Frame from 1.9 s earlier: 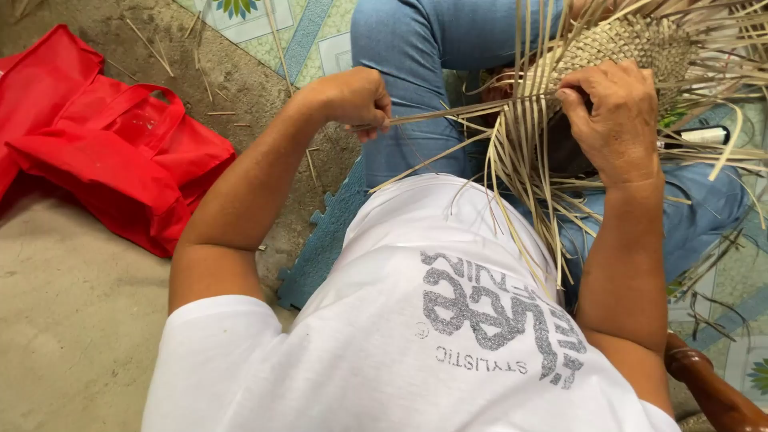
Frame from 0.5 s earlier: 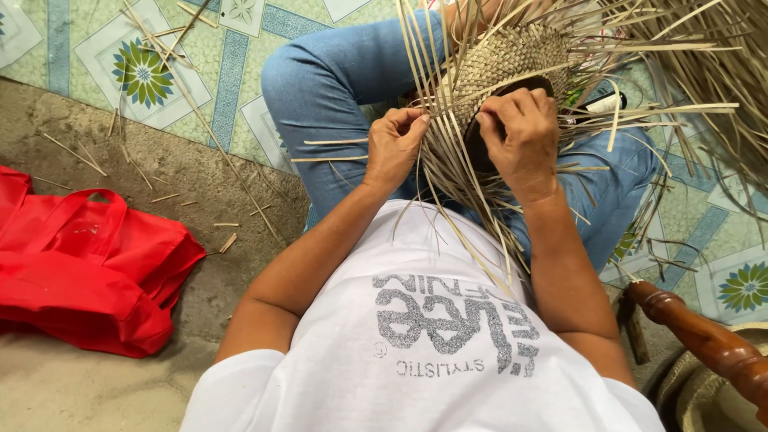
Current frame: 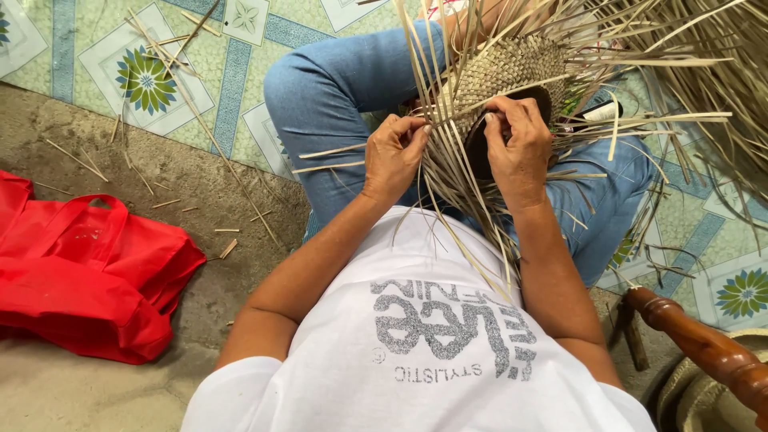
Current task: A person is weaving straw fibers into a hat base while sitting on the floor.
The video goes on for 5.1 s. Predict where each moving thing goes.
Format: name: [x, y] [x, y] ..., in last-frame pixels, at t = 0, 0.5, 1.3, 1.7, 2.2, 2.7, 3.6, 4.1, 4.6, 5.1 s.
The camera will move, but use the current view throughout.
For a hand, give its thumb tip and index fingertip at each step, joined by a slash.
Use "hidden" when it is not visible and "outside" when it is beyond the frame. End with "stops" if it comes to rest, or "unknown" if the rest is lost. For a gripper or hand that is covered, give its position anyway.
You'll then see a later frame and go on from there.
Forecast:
woven straw hat base on a round wooden mold: [504, 94] [504, 92] [504, 91] [504, 91] [502, 94] [509, 103] [514, 110] [521, 110] [522, 110] [528, 115]
left hand: [427, 130]/[429, 126] [426, 128]/[430, 123] [427, 129]/[431, 124] [426, 129]/[430, 126] [429, 129]/[433, 128] [430, 137]/[437, 138] [440, 140]/[440, 134] [438, 139]/[441, 143] [438, 141]/[444, 136] [446, 142]/[447, 139]
right hand: [490, 116]/[486, 110] [481, 109]/[484, 109] [480, 110]/[491, 109] [470, 109]/[490, 109] [460, 141]/[473, 126] [439, 133]/[429, 132] [437, 120]/[435, 94] [444, 151]/[436, 148] [450, 144]/[451, 142] [448, 105]/[440, 103]

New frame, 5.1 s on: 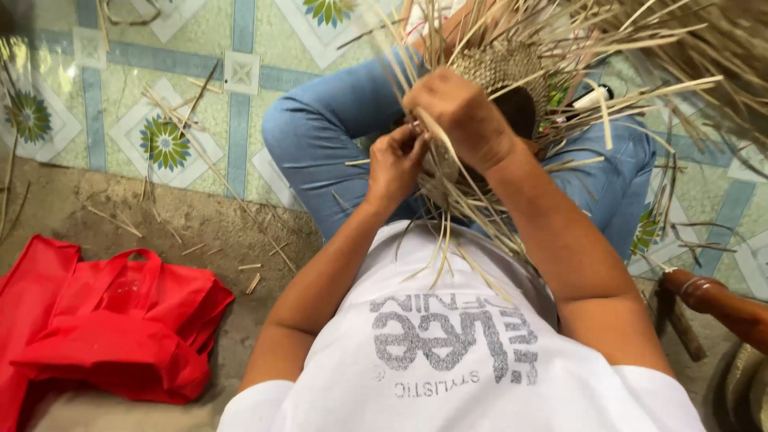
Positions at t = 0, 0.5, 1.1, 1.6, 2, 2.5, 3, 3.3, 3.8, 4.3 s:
woven straw hat base on a round wooden mold: [492, 98] [476, 103] [474, 103] [478, 103] [471, 104] [465, 103] [463, 104] [470, 107] [467, 106] [466, 99]
left hand: [426, 139]/[427, 138] [416, 135]/[416, 139] [413, 124]/[417, 149] [424, 132]/[420, 152] [421, 134]/[421, 145] [413, 136]/[414, 130] [415, 148]/[421, 142] [424, 150]/[424, 142] [431, 166]/[432, 149] [431, 161]/[429, 154]
right hand: [418, 106]/[409, 105] [437, 154]/[444, 159] [440, 163]/[437, 164] [433, 163]/[429, 162] [494, 230]/[489, 221] [572, 285]/[564, 285] [700, 174]/[706, 186] [460, 155]/[431, 150] [419, 109]/[414, 103] [393, 86]/[394, 85]

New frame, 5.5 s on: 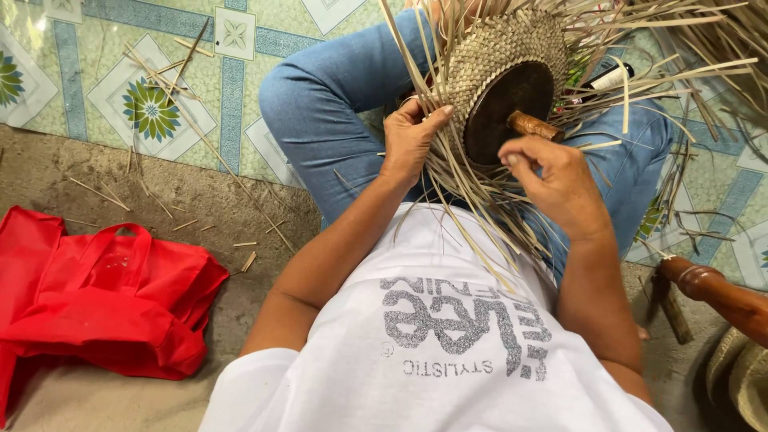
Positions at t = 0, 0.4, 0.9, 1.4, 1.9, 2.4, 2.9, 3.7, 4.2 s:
left hand: [450, 109]/[444, 104] [448, 118]/[448, 104] [448, 117]/[449, 105] [448, 117]/[449, 103] [448, 117]/[449, 103] [457, 128]/[455, 122] [460, 130]/[457, 122] [452, 114]/[442, 106] [449, 112]/[445, 106]
right hand: [516, 161]/[498, 157] [486, 72]/[477, 73] [465, 18]/[458, 18] [471, 10]/[462, 15] [460, 33]/[453, 21] [447, 20]/[450, 11] outside [524, 101]/[544, 109] [454, 103]/[438, 94]

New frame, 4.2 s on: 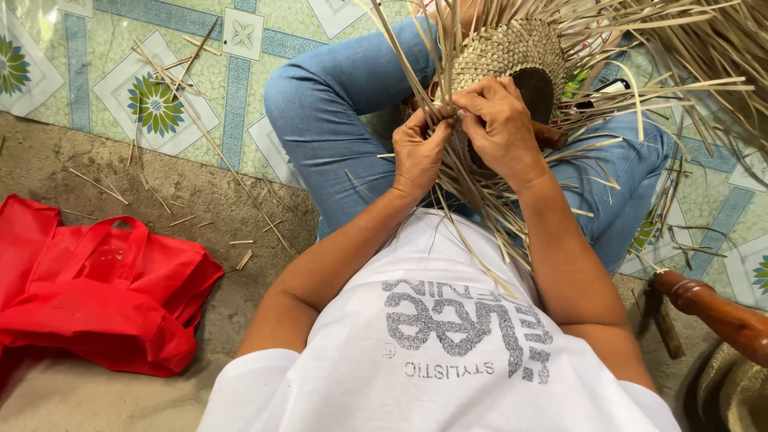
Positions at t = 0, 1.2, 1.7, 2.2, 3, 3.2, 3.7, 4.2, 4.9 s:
left hand: [457, 119]/[453, 113] [432, 140]/[427, 134] [433, 130]/[423, 123] [426, 124]/[434, 122] [415, 132]/[428, 118] [431, 126]/[431, 118] [428, 121]/[435, 121] [429, 127]/[431, 113] [436, 128]/[438, 120]
right hand: [462, 110]/[448, 100] [379, 195]/[372, 190] [472, 161]/[468, 118] [457, 146]/[451, 104] [435, 114]/[436, 105] [436, 113]/[437, 104] [436, 117]/[425, 116] [431, 116]/[436, 112] [432, 90]/[437, 60]

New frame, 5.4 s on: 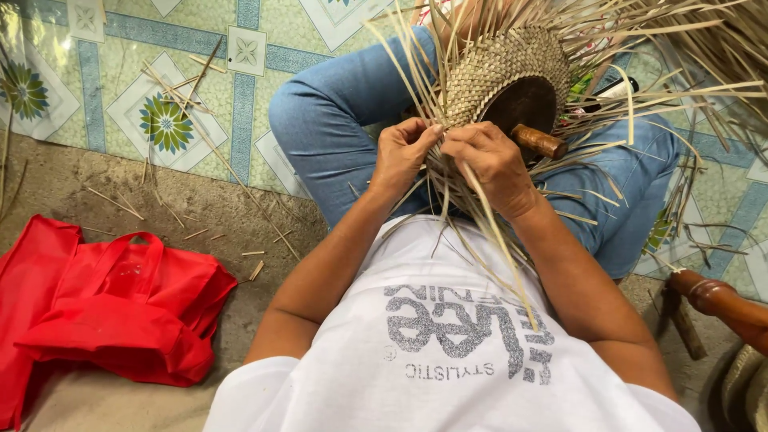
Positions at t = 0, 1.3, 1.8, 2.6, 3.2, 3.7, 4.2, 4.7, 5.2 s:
left hand: [442, 129]/[438, 141] [440, 129]/[439, 139] [439, 132]/[444, 132] [451, 124]/[451, 134] [455, 132]/[451, 122] [455, 134]/[445, 114] [444, 122]/[435, 114] [430, 135]/[426, 133] [426, 135]/[424, 137]
right hand: [455, 144]/[437, 147] [446, 129]/[450, 124] [447, 108]/[431, 103] [459, 170]/[454, 165] [450, 130]/[448, 121] [452, 128]/[450, 121] [408, 150]/[408, 150] [499, 110]/[488, 99] [523, 91]/[500, 66]

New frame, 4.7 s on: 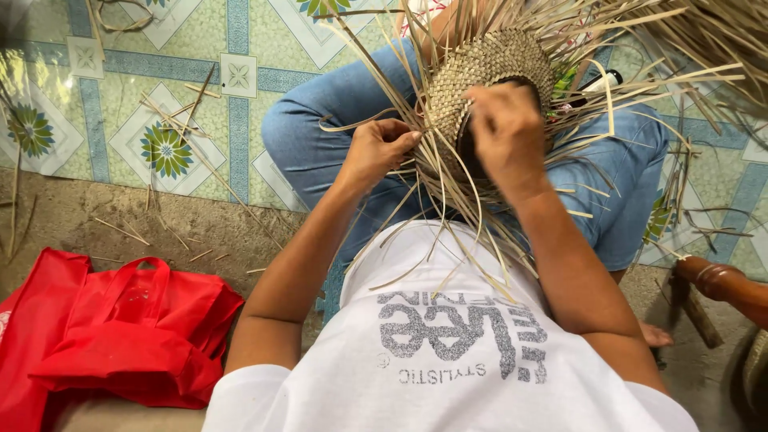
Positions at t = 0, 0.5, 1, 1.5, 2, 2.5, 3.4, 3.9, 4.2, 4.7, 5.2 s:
left hand: [417, 138]/[414, 137] [413, 138]/[411, 140] [412, 138]/[410, 140] [409, 138]/[408, 140] [411, 134]/[413, 134] [416, 136]/[415, 134] [416, 141]/[423, 134] [419, 132]/[421, 132] [415, 132]/[414, 124] [422, 129]/[428, 125] [427, 129]/[434, 131]
right hand: [480, 108]/[468, 98] [503, 88]/[478, 65] [525, 21]/outside [505, 34]/[493, 19] [534, 70]/[524, 43] [436, 139]/[423, 132] [416, 120]/[413, 107] [412, 107]/[409, 103] [418, 121]/[413, 112] [412, 107]/[402, 93] [432, 115]/[425, 109]

